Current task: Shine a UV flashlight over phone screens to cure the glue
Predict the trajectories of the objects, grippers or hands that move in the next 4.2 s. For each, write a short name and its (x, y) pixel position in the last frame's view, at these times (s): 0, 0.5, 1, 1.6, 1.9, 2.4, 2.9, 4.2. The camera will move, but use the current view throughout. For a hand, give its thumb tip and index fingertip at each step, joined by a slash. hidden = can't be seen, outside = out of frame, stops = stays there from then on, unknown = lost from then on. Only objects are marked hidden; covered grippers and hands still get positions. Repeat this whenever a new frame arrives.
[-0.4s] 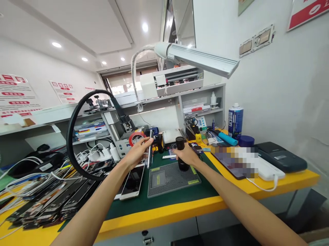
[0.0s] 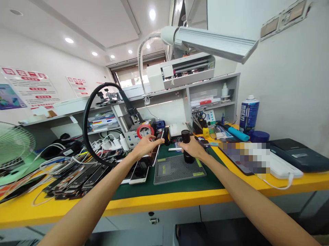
gray-backed smartphone: (157, 148) (126, 178) (127, 179) (127, 173) (127, 173) (128, 174) (130, 175) (126, 176)
left hand: (164, 140)/(157, 139) (144, 167)/(133, 170) (142, 167)/(130, 173) (131, 165)/(127, 163) (130, 165)/(126, 162) (136, 163)/(128, 162) (139, 163)/(130, 168) (133, 168)/(134, 169)
right hand: (177, 144)/(179, 143) (177, 146)/(179, 146) (177, 145)/(179, 144) (177, 144)/(181, 147) (177, 144)/(181, 148) (177, 144)/(181, 146) (177, 144)/(183, 149) (177, 145)/(184, 150)

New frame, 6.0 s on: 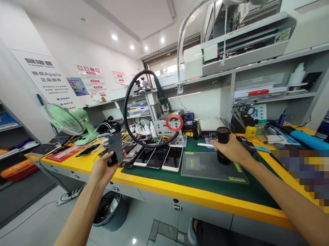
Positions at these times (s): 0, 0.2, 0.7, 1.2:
black phone screen: (115, 148) (155, 150) (193, 137) (195, 138)
left hand: (115, 153)/(119, 148) (152, 155)/(158, 148) (187, 131)/(202, 133) (187, 129)/(203, 133)
right hand: (211, 142)/(220, 148) (211, 140)/(218, 147) (211, 140)/(214, 143) (215, 139)/(219, 144)

